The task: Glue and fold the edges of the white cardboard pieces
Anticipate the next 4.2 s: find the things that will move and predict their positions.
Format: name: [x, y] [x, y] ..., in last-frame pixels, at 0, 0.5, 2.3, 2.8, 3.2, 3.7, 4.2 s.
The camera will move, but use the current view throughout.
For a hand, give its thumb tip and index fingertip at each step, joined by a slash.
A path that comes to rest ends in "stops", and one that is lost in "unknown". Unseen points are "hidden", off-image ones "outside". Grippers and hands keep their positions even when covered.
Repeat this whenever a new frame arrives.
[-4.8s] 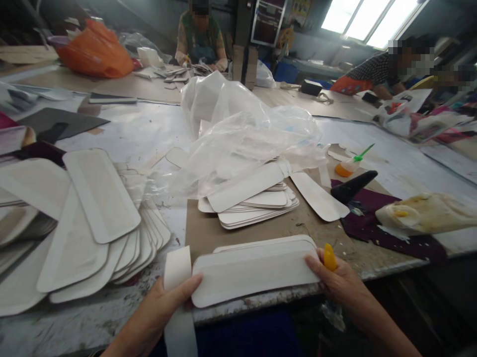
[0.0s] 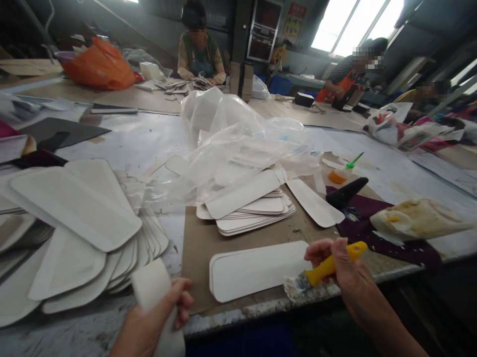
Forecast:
yellow-handled glue brush: [325, 269] [268, 269] [419, 219] [383, 233] [344, 248] [275, 275] [306, 267]
bundle of white strips: [158, 302] [194, 288] hidden hidden [197, 287] stops
left hand: [193, 277]/[191, 279] [222, 277]/[215, 304] unknown
right hand: [333, 241]/[310, 255] [265, 253]/[262, 267] [407, 215]/[409, 214] unknown

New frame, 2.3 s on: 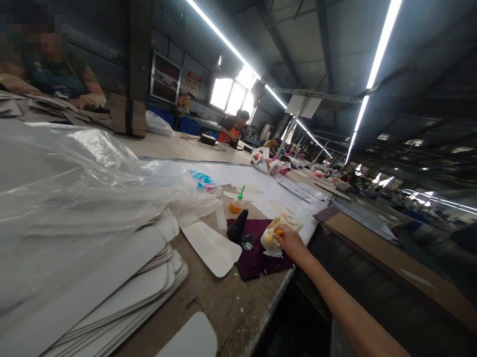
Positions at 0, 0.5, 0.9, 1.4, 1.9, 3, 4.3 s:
yellow-handled glue brush: [279, 234] [258, 265] [222, 318] outside outside outside outside

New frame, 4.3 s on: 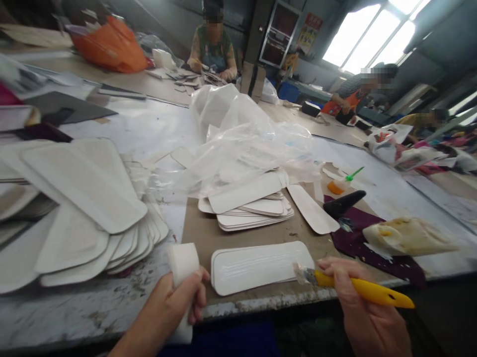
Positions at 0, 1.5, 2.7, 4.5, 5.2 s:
yellow-handled glue brush: [350, 285] [267, 270] [237, 259] [338, 257] [331, 272]
bundle of white strips: [184, 286] [208, 338] [207, 323] [210, 318] [169, 291]
thin white strip: hidden [261, 294] [257, 278] [267, 267] [258, 269]
left hand: [207, 268]/[207, 288] [204, 338]/[210, 339] [205, 298]/[216, 299] [207, 299]/[219, 294] [198, 264]/[195, 269]
right hand: [336, 272]/[323, 273] [251, 276]/[264, 288] [237, 265]/[240, 264] [318, 251]/[318, 257] [305, 258]/[312, 271]

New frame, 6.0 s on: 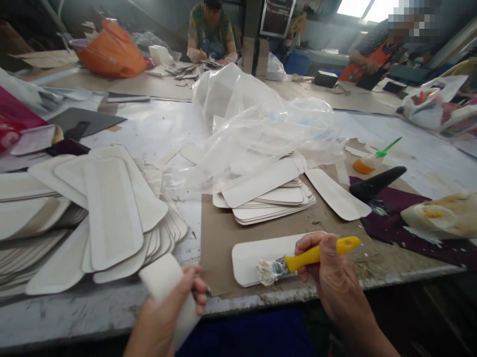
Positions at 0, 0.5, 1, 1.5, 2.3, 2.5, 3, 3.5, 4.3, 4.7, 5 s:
yellow-handled glue brush: [307, 258] [296, 259] [346, 247] [351, 255] [296, 281] [327, 277] [293, 281] [377, 258] [291, 303] [290, 302] [317, 286]
bundle of white strips: [170, 296] [216, 273] [218, 272] [218, 273] [217, 275] [218, 278] [217, 278] [219, 274] [238, 315] [245, 308] [241, 316]
thin white strip: hidden hidden hidden hidden hidden hidden hidden hidden hidden [263, 290] [296, 300]
left hand: [195, 262]/[191, 267] [241, 267]/[236, 292] [242, 268]/[236, 295] [244, 271]/[236, 297] [241, 271]/[237, 297] [242, 271]/[239, 297] [241, 271]/[239, 298] [242, 270]/[238, 298] [269, 304]/[270, 330] [270, 311]/[271, 311] unknown
right hand: [329, 237]/[302, 250] [286, 244]/[290, 255] [337, 235]/[340, 245] [335, 249]/[335, 254] [293, 272]/[290, 280] [307, 264]/[306, 272] [293, 268]/[292, 280] [366, 249]/[365, 251] [268, 300]/[272, 301] [267, 292]/[270, 299] [292, 276]/[292, 282]

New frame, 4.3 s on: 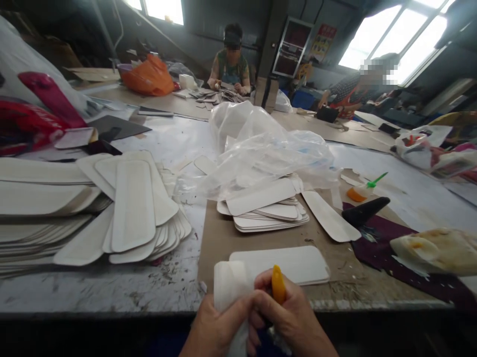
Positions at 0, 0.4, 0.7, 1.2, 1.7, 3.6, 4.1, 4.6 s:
yellow-handled glue brush: [278, 296] [278, 298] [303, 289] [261, 258] [256, 260] [342, 260] [343, 272] [364, 283]
bundle of white strips: [233, 299] [237, 303] [233, 309] [224, 322] [232, 317] hidden [229, 312] [195, 284]
white rounded cardboard piece: [279, 267] [279, 267] [279, 267] [279, 267] [279, 267] [279, 267] [277, 264] [292, 266]
thin white strip: hidden [255, 288] [283, 301] [279, 289] [280, 287] [272, 276] [276, 267] [292, 268]
left hand: [260, 288]/[258, 319] [259, 303]/[260, 313] unknown
right hand: [259, 289]/[262, 295] [259, 286]/[260, 297] [281, 277]/[282, 287] [252, 266]/[261, 272] [251, 264]/[256, 268] [332, 256]/[335, 264] [333, 267]/[327, 262] [333, 261]/[347, 278]

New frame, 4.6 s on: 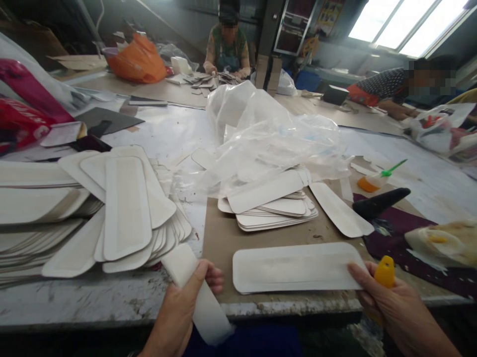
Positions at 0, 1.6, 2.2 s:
yellow-handled glue brush: [382, 288] [374, 304] [369, 323]
white rounded cardboard piece: [300, 268] [283, 281] [273, 288]
thin white strip: [300, 269] [283, 281] [271, 286]
left hand: [207, 260]/[213, 268] [218, 266]/[211, 249] [217, 268]/[206, 254]
right hand: [347, 263]/[361, 280] [341, 278]/[345, 288] [338, 283]/[338, 292]

